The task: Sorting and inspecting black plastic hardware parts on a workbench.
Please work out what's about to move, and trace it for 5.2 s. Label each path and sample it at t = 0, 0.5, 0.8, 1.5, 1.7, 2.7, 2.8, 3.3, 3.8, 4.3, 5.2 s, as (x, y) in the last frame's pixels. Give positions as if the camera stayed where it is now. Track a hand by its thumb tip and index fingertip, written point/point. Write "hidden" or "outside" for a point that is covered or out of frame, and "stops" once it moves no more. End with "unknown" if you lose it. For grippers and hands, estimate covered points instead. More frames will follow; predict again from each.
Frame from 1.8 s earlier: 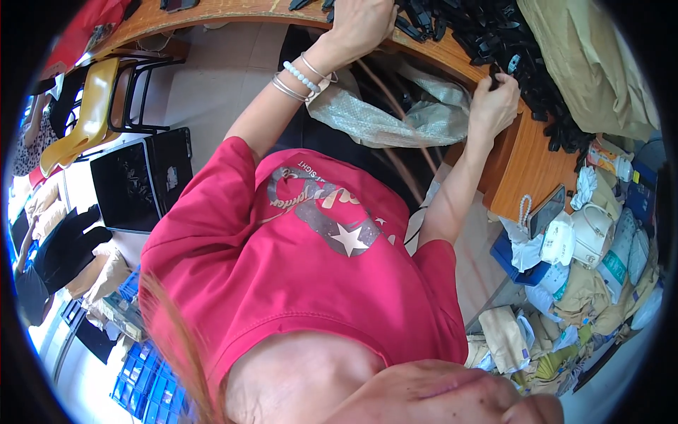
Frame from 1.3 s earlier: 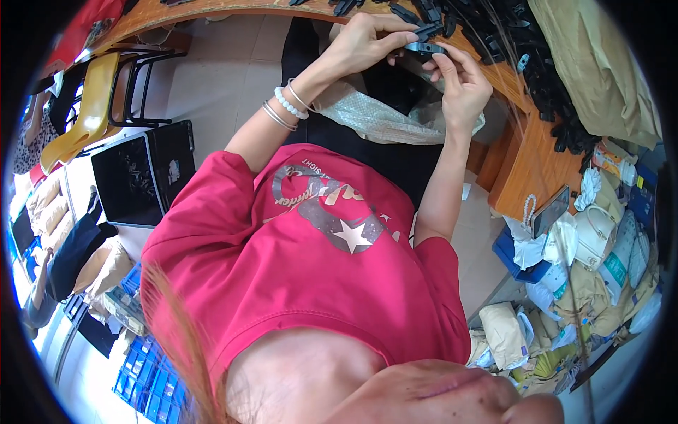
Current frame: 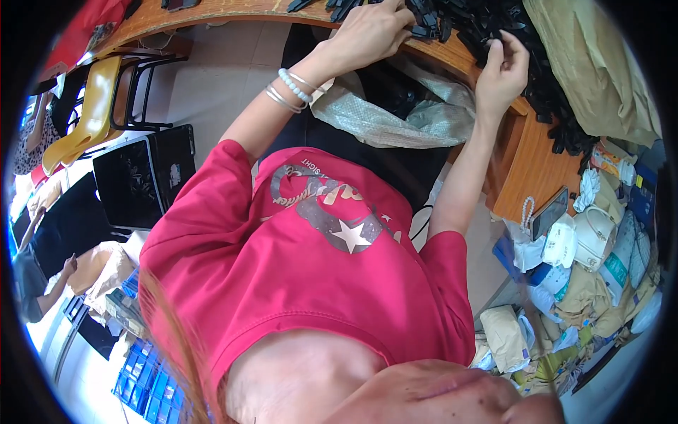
black plastic clip body: hidden (385, 77) (436, 56) (418, 63) hidden hidden hidden hidden hidden hidden hidden
black plastic lever: (495, 39) (427, 61) (433, 66) (426, 69) hidden hidden hidden hidden hidden hidden hidden
left hand: (409, 31)/(407, 22) (425, 32)/(422, 49) (431, 59)/(428, 54) (425, 83)/(421, 70) (416, 82)/(419, 65) (434, 76)/(437, 54) (429, 76)/(439, 54) (419, 6)/(414, 17) (424, 9)/outside (431, 15)/(440, 6) (433, 53)/(430, 46)
right hand: (496, 41)/(498, 33) (439, 70)/(436, 61) (439, 71)/(439, 65) (437, 71)/(448, 66) (476, 69)/(483, 63) (440, 76)/(449, 61) (437, 76)/(449, 55) (495, 52)/(492, 39) (481, 58)/(484, 48) (477, 57)/(486, 48) (454, 63)/(461, 50)

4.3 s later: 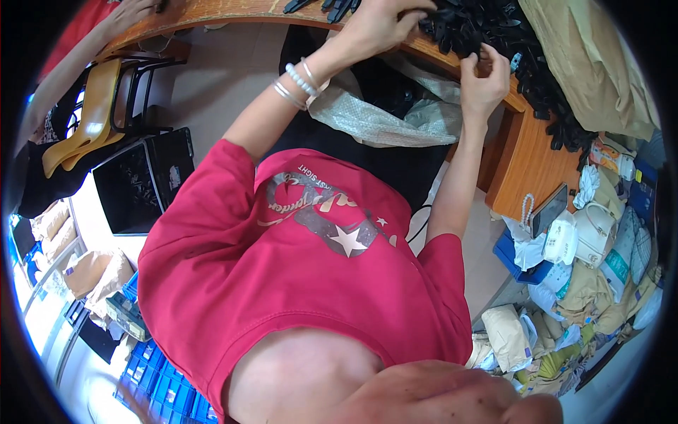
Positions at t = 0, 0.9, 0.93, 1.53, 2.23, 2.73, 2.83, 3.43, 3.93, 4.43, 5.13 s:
woven sack: (388, 104) (388, 104) (388, 104) (388, 104) (383, 99) (388, 115) (389, 117) (399, 120) (398, 115) (402, 102) (372, 101)
black plastic clip body: hidden (437, 40) (436, 41) (415, 73) hidden hidden hidden hidden hidden hidden hidden
black plastic lever: hidden (432, 55) (433, 54) (423, 77) hidden hidden hidden hidden hidden hidden hidden
left hand: (425, 13)/(434, 4) (428, 52)/(426, 45) (431, 59)/(427, 52) (416, 90)/(417, 70) (408, 175)/(383, 165) (410, 193)/(389, 177) (408, 195)/(388, 178) (400, 190)/(400, 182) (405, 194)/(401, 189) (417, 194)/(397, 178) outside
right hand: (472, 55)/(482, 46) (449, 61)/(456, 47) (444, 61)/(451, 47) (434, 84)/(436, 71) (396, 117)/(390, 116) (396, 120)/(394, 120) (395, 119)/(392, 119) (440, 147)/(429, 142) (412, 126)/(412, 129) (412, 132)/(411, 132) (407, 100)/(406, 97)

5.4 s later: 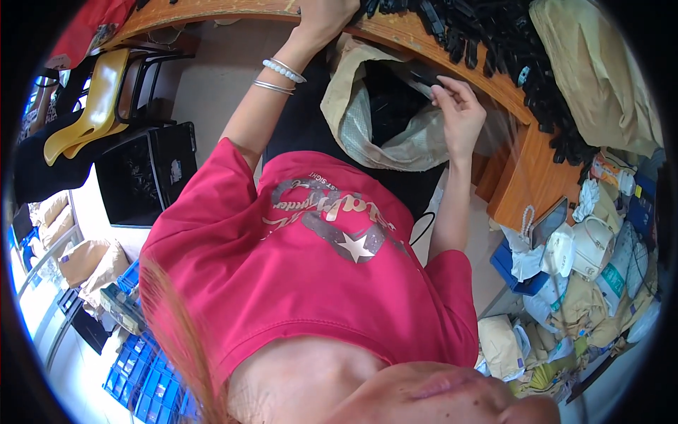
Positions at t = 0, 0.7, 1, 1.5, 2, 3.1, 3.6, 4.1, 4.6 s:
black plastic clip body: hidden hidden hidden (316, 2) outside (409, 77) hidden hidden hidden
black plastic clip body: hidden hidden hidden hidden hidden hidden hidden (368, 16) (421, 66)
black plastic lever: hidden hidden hidden hidden hidden hidden (472, 58) (460, 67) (427, 75)
left hand: outside (415, 82)/(419, 58) (407, 81)/(416, 58) (401, 71)/(399, 57) (322, 2)/outside (413, 98)/(417, 77) outside (360, 15)/(370, 10) (421, 87)/(429, 76)
right hand: (431, 90)/(433, 79) (427, 79)/(433, 67) (420, 81)/(431, 60) (478, 52)/(481, 49) (493, 59)/(507, 47) (428, 80)/(438, 65) (468, 57)/(478, 55) (463, 68)/(473, 59) (437, 82)/(446, 68)

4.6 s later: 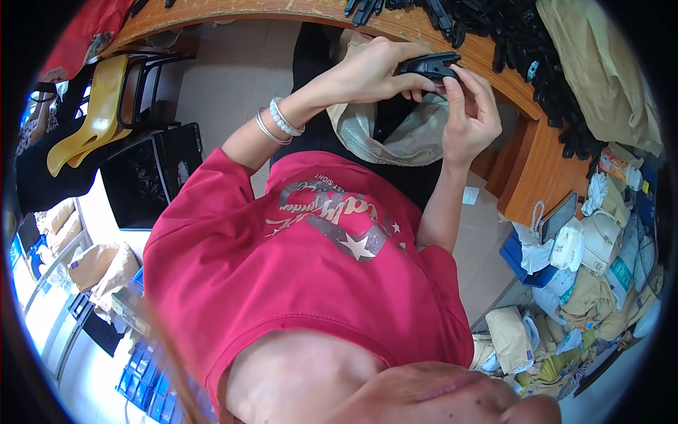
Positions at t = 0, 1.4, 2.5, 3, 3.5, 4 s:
woven sack: (390, 117) (390, 117) (395, 102) (385, 94) (381, 105) (381, 105)
black plastic lever: hidden hidden hidden (482, 48) (491, 58) (438, 62)
left hand: (431, 84)/(438, 71) (420, 20)/outside (399, 82)/(389, 49) (353, 51)/(354, 44) outside (437, 56)/(441, 57)
right hand: (446, 78)/(455, 64) (451, 64)/(454, 50) (467, 39)/(478, 36) (470, 40)/(487, 42) (483, 49)/(494, 47) (446, 69)/(450, 58)

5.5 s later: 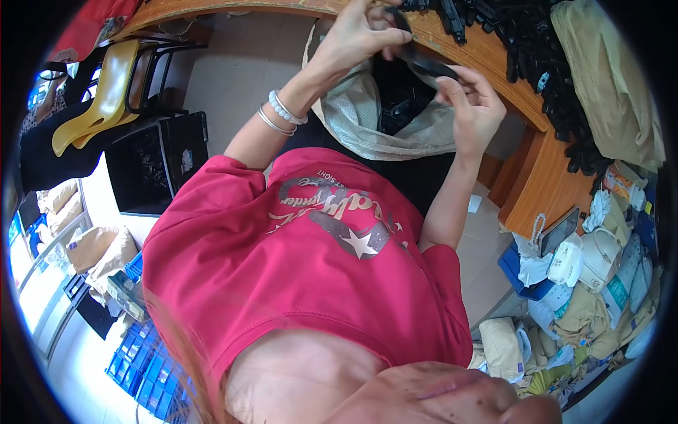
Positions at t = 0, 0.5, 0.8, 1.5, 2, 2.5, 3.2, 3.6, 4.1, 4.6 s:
black plastic clip body: (403, 30) (421, 52) (422, 64) hidden hidden hidden hidden hidden hidden hidden
black plastic clip body: hidden hidden hidden hidden hidden (460, 44) (436, 52) (407, 63) hidden hidden
black plastic lever: hidden hidden hidden (515, 63) (462, 58) (465, 55) (444, 58) (415, 66) hidden hidden
black plastic lever: hidden hidden hidden hidden hidden hidden hidden hidden (460, 36) (417, 51)
left hand: (406, 27)/(400, 16) (421, 75)/(431, 47) (428, 84)/(438, 60) (444, 6)/(449, 5) (436, 10)/(443, 3) (442, 42)/(464, 42) (433, 65)/(444, 42) (413, 66)/(417, 51) (360, 9)/outside (410, 42)/(417, 30)
right hand: (441, 77)/(445, 64) (432, 74)/(442, 62) (437, 81)/(448, 65) (502, 64)/(512, 60) (464, 62)/(470, 53) (471, 64)/(479, 55) (442, 62)/(458, 44) (441, 39)/(446, 31) (457, 42)/(463, 34) (427, 60)/(433, 47)

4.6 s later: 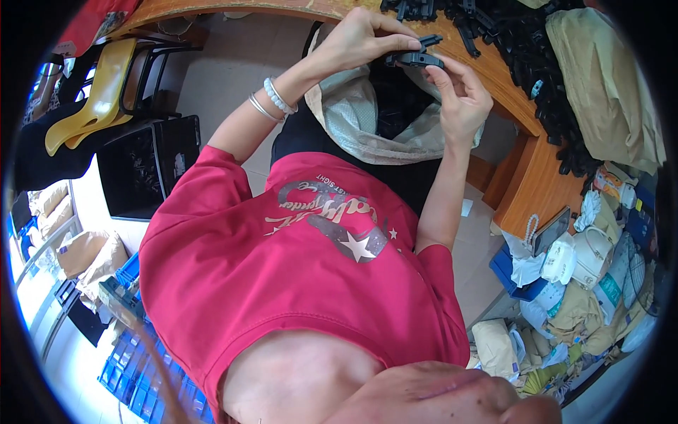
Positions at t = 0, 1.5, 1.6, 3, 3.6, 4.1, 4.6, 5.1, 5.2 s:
black plastic lever: hidden hidden hidden hidden hidden (489, 82) (466, 71) (449, 74) (450, 77)
left hand: (413, 51)/(419, 39) (460, 38)/(446, 27) (458, 35)/(444, 24) (448, 90)/(456, 71) (445, 102)/(456, 74) (457, 25)/(467, 17) (473, 36)/(468, 26) (445, 81)/(453, 58) (441, 81)/(451, 58)
right hand: (428, 68)/(434, 55) (527, 73)/(530, 60) (534, 84)/(536, 73) (463, 86)/(472, 75) (454, 89)/(463, 78) (481, 79)/(494, 75) (467, 83)/(476, 69) (452, 81)/(464, 68) (453, 79)/(472, 62)

